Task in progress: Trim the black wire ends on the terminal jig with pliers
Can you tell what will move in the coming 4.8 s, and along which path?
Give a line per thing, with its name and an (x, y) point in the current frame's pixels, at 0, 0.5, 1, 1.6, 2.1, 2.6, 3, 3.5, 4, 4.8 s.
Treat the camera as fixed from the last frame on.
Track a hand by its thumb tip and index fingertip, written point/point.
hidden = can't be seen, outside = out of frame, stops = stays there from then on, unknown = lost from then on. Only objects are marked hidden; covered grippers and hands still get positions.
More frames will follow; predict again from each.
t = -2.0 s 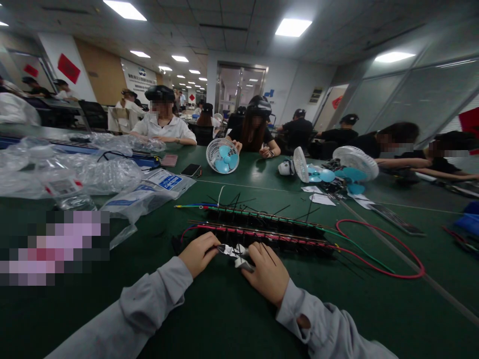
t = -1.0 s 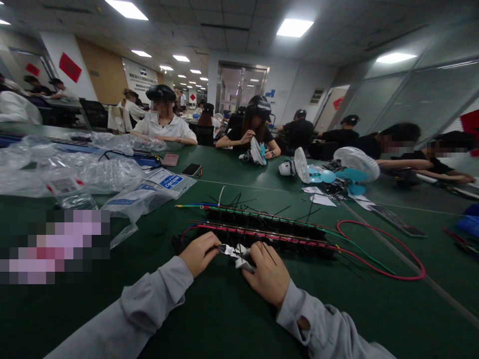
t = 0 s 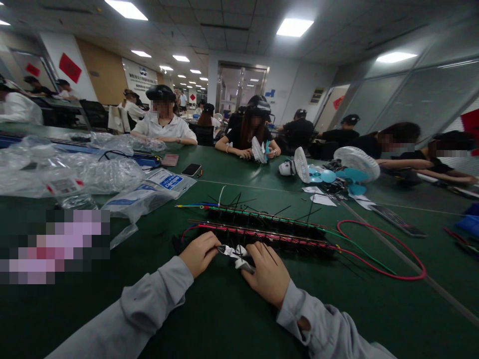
right hand: (245, 266)/(245, 250) (246, 266)/(249, 259) (247, 266)/(248, 258) (246, 266)/(248, 259) (246, 264)/(249, 260) (246, 263)/(249, 262) (246, 263)/(249, 261) (247, 265)/(249, 258) (245, 264)/(250, 262) (246, 267)/(249, 256)

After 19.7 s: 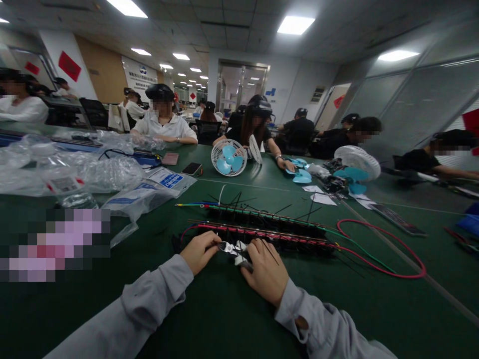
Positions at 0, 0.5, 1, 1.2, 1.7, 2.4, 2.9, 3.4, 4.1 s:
right hand: (246, 264)/(247, 254) (246, 264)/(247, 253) (246, 264)/(247, 252) (246, 264)/(248, 253) (246, 264)/(248, 254) (246, 262)/(247, 244) (245, 264)/(246, 244) stops

